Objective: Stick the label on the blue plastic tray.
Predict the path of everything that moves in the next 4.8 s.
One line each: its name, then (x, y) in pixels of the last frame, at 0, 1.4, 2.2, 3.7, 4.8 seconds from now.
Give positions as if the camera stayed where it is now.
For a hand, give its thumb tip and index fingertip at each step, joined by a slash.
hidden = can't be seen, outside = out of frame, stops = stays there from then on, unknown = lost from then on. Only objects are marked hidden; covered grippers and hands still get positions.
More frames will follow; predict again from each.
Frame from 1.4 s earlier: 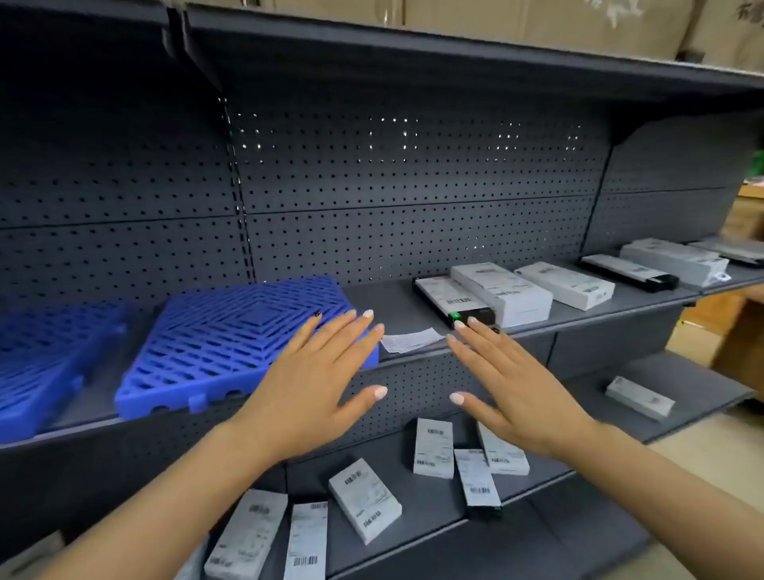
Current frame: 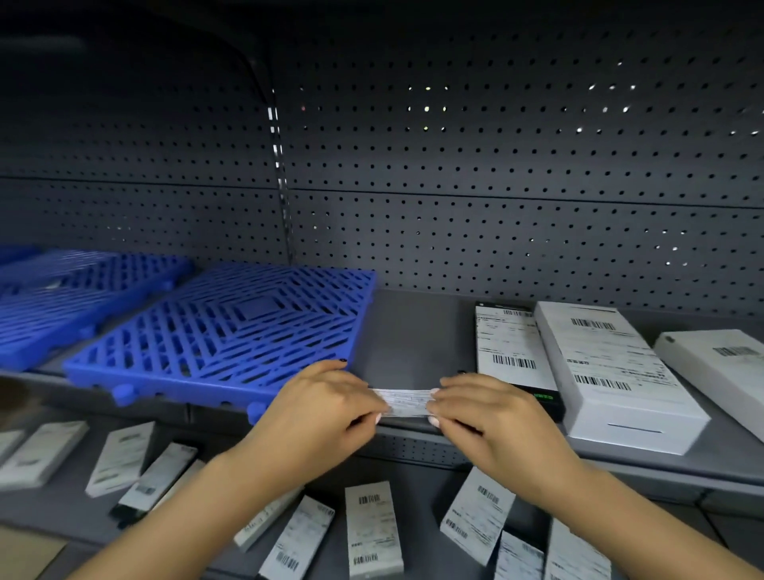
white paper label: (406, 402) outside outside outside hidden
left hand: (377, 416)/(392, 418) outside outside outside outside
right hand: (437, 417)/(427, 412) outside outside outside outside

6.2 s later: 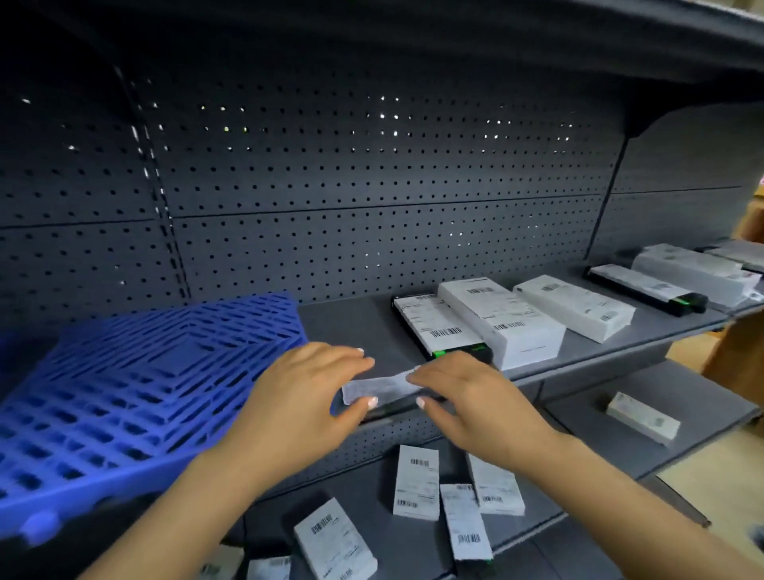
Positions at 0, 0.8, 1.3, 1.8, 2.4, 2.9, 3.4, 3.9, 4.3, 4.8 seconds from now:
white paper label: (382, 386) (404, 383) (388, 366) (94, 440) outside outside outside stops
left hand: (373, 400)/(371, 366) (401, 407)/(382, 411) (347, 384)/(359, 374) (23, 462)/(43, 457) outside outside outside outside/(10, 473) (373, 542)/(369, 435) (389, 430)/(383, 389)
right hand: (424, 404)/(413, 381) (428, 388)/(415, 393) (418, 362)/(412, 365) (158, 429)/(155, 429) outside outside outside outside/(143, 509) (492, 546)/(475, 476) (457, 425)/(442, 394)

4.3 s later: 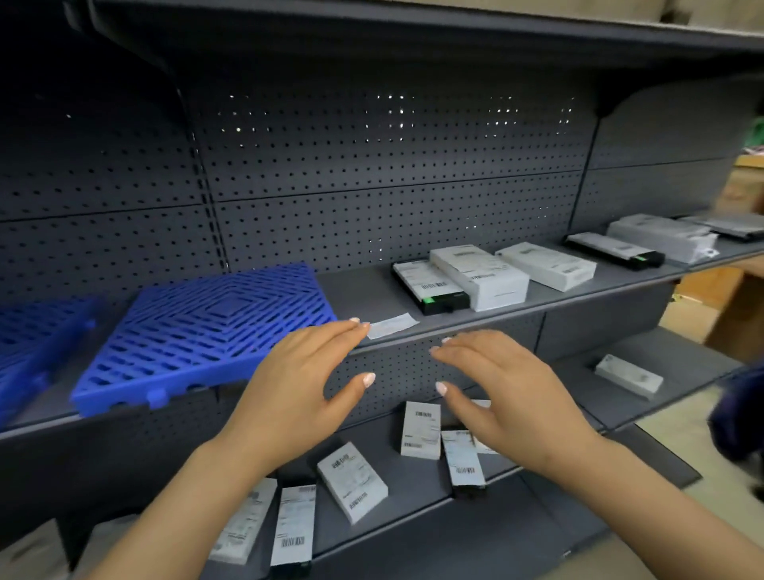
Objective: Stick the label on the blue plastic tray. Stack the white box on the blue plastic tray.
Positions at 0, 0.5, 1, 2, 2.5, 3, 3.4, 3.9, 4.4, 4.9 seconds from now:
white paper label: (392, 325) (392, 325) (394, 329) (305, 349) (227, 350) stops
thick white box with barcodes: (479, 275) (479, 275) (479, 275) (479, 275) (479, 275) (479, 275) (479, 275) (479, 275) (475, 267) (495, 246)
left hand: (370, 376)/(368, 327) (385, 340)/(382, 318) (385, 346)/(388, 343) (277, 357)/(283, 358) (194, 367)/(202, 359) (220, 353)/(220, 321) (372, 304)/(368, 278) (484, 286)/(472, 265) (533, 279)/(506, 253) (558, 260)/(526, 239)
right hand: (444, 382)/(438, 351) (435, 338)/(426, 321) (421, 339)/(410, 329) (341, 339)/(330, 340) (259, 349)/(254, 351) (293, 341)/(290, 324) (425, 306)/(416, 286) (519, 285)/(494, 258) (561, 274)/(537, 259) (640, 267)/(610, 250)

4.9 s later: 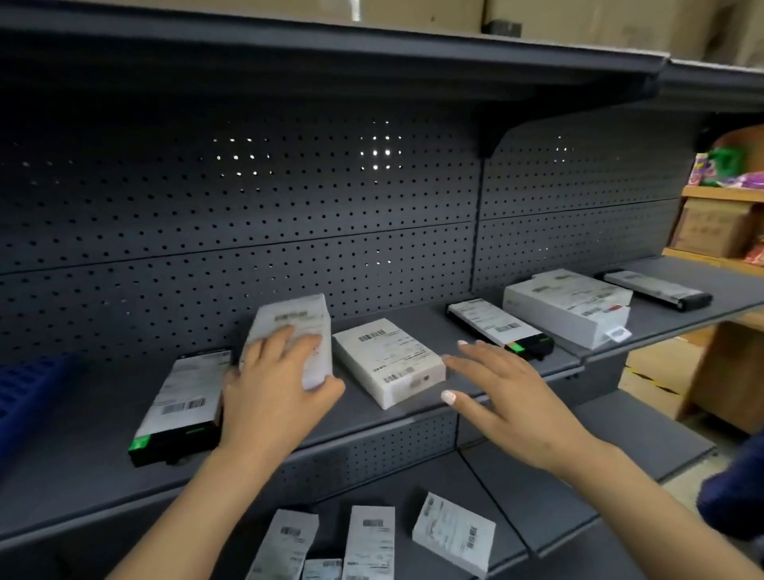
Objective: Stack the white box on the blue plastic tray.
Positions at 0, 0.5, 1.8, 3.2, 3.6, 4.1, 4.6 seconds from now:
thick white box with barcodes: (290, 342) (445, 318) (321, 358) hidden hidden hidden hidden
thick white box with hang tab: (566, 312) (566, 312) (468, 301) hidden hidden outside outside
left hand: (334, 380)/(320, 336) (505, 348)/(480, 310) (380, 415)/(355, 358) unknown
right hand: (451, 396)/(439, 353) (579, 349)/(563, 321) (482, 338)/(463, 305) unknown

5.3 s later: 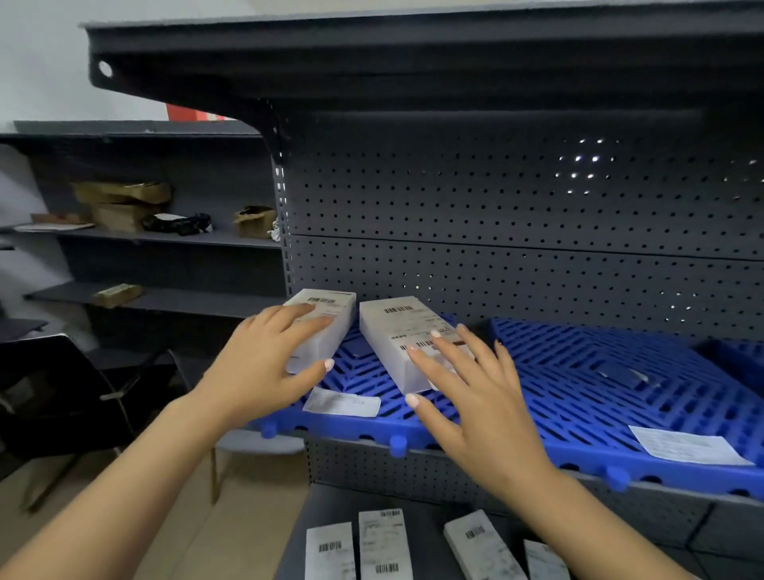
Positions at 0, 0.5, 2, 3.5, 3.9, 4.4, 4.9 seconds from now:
thick white box with barcodes: (315, 326) (309, 347) stops
white box with red mark and hang tab: (330, 553) (330, 553) (345, 558) outside outside outside (249, 458)
thick white box with shipping label: outside outside outside outside outside outside (506, 500)
left hand: (329, 363)/(330, 318) outside/(390, 537) outside/(359, 564) outside outside outside outside/(244, 463)
right hand: (411, 390)/(409, 345) outside/(470, 566) outside outside outside outside outside/(486, 498)

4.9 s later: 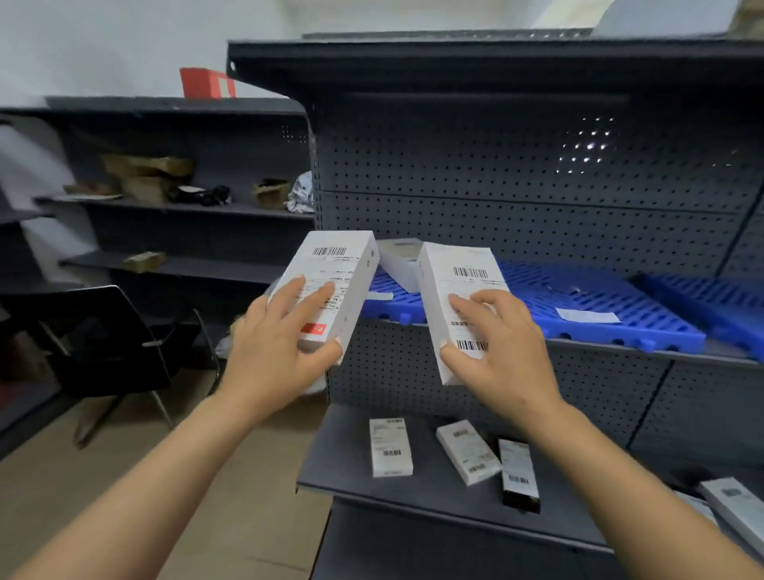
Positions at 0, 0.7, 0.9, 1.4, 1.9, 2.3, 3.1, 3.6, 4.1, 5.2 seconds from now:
white box with red mark and hang tab: (326, 287) (332, 227) (337, 227) (337, 231) (328, 237) stops
thick white box with shipping label: (463, 307) (426, 235) (418, 236) (415, 238) (424, 242) stops
flat white box with barcodes: (390, 446) (390, 446) (390, 446) (390, 446) (390, 446) (390, 446) (391, 440) (390, 451) (411, 453) (609, 383)
flat white box with barcodes: (468, 451) (468, 451) (468, 451) (468, 451) (468, 451) (468, 451) (466, 448) (465, 467) (515, 477) outside
left hand: (332, 339)/(327, 282) (347, 241)/(339, 214) (350, 238)/(346, 214) (357, 240)/(348, 218) (373, 311)/(384, 288) (400, 435)/(406, 411) (417, 464)/(404, 432) (419, 472)/(410, 449) (440, 502)/(436, 460) (683, 484)/(662, 395)
right hand: (448, 343)/(451, 297) (410, 240)/(414, 228) (401, 234)/(406, 227) (396, 226)/(410, 242) (422, 324)/(427, 314) (462, 453)/(468, 447) (460, 470)/(467, 439) (461, 490)/(456, 465) (515, 517)/(508, 485) outside

